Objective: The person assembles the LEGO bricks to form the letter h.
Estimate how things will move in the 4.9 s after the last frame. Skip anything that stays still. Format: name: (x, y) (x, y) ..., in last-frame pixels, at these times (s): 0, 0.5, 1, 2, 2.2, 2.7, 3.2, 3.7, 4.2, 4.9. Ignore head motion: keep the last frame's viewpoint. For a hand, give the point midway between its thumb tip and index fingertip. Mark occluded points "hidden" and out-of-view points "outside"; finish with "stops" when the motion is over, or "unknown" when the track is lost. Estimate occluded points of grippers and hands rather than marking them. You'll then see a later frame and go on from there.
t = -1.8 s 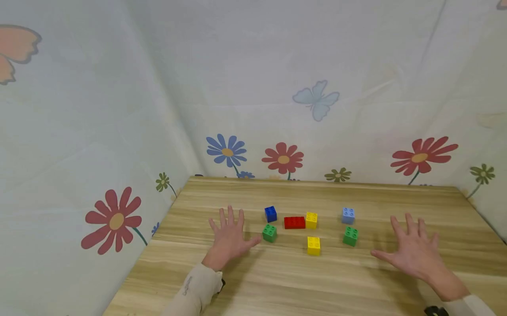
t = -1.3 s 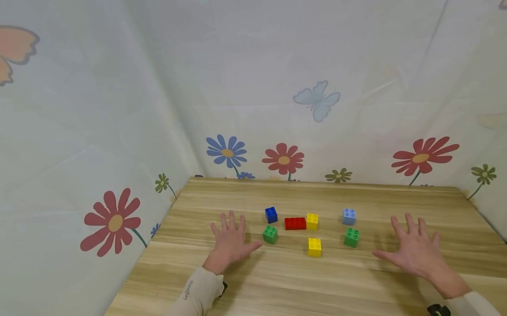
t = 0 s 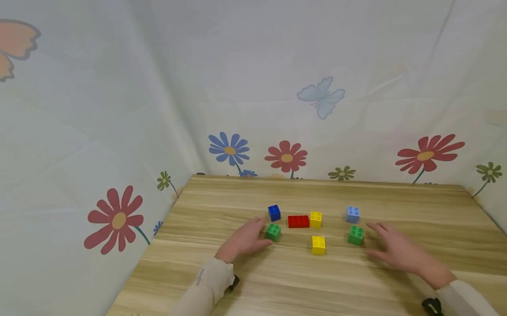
green square brick: (273, 232) (274, 233) (276, 237) (279, 244) (279, 245) stops
green square brick: (356, 235) (356, 235) (356, 235) (352, 237) (347, 238) (330, 239) (311, 236) (294, 232) (285, 235) (280, 236)
left hand: (266, 228) (272, 229) (274, 233) (273, 241) (273, 242) stops
right hand: (357, 235) (351, 233) (350, 234) (346, 236) (341, 237) (324, 238) (306, 235) (290, 232) (280, 233) (277, 235)

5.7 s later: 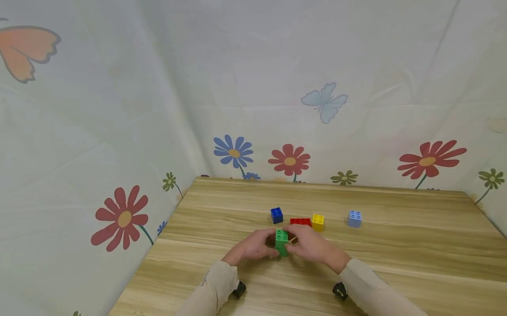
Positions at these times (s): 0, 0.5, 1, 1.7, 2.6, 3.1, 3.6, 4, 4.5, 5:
green square brick: (282, 250) (281, 250) (282, 250) (260, 240) (247, 234) stops
green square brick: (282, 239) (281, 239) (281, 238) (260, 231) (246, 225) stops
left hand: (275, 245) (275, 246) (276, 245) (256, 235) (245, 225) (259, 211) (276, 209) stops
right hand: (276, 237) (275, 238) (275, 237) (309, 223) (351, 214) (353, 214) (351, 214) (348, 214) stops

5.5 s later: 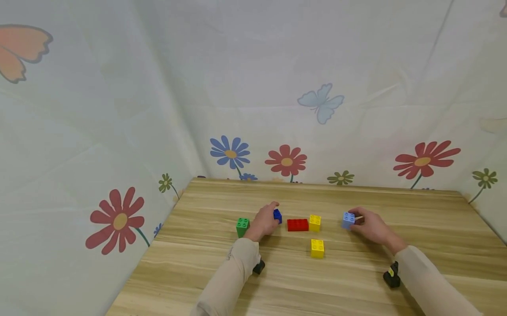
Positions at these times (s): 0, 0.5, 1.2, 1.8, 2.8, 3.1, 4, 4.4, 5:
dark blue square brick: (277, 216) (278, 215) (293, 209) (317, 211) (335, 218) (338, 219) stops
light blue square brick: (349, 220) (346, 222) (340, 223) (339, 224) (340, 227) stops
left hand: (273, 211) (274, 214) (290, 207) (313, 209) (330, 219) (332, 218) stops
right hand: (342, 218) (338, 220) (334, 222) stops

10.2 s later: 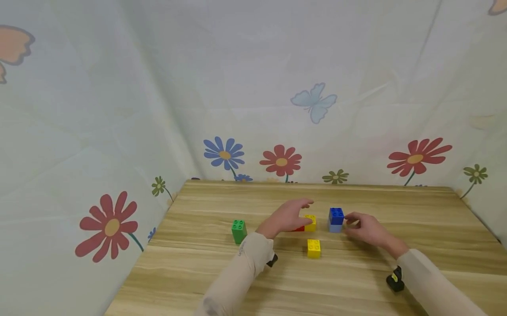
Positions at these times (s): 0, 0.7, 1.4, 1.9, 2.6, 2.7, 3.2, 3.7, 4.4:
green square brick: (240, 237) (240, 237) (240, 237) (241, 239) (255, 242) (257, 243) (264, 244) (267, 246) (272, 248)
green square brick: (238, 227) (238, 227) (238, 227) (238, 226) (254, 229) (256, 229) (263, 230) (266, 231) (271, 235)
left hand: (306, 210) (262, 216) (240, 219) (239, 222) (254, 228) (256, 229) (263, 230) (267, 232) (272, 237)
right hand: (336, 223) (338, 234) (316, 230) (303, 223) (293, 222) (292, 222) (290, 222) (289, 223) (291, 218)

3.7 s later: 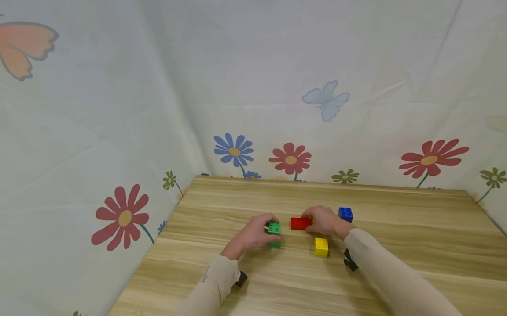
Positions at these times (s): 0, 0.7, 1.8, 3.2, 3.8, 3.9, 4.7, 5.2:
green square brick: (275, 243) (279, 246) (290, 253) (304, 262) (306, 264) stops
green square brick: (274, 228) (279, 232) (289, 240) (302, 249) (303, 254) (303, 253) (308, 256) (309, 256)
red rectangular brick: (301, 223) (303, 218) (316, 228) (318, 244) stops
left hand: (275, 230) (279, 234) (286, 240) (297, 247) (298, 248) stops
right hand: (297, 222) (299, 216) (312, 227) (313, 243) (309, 245) stops

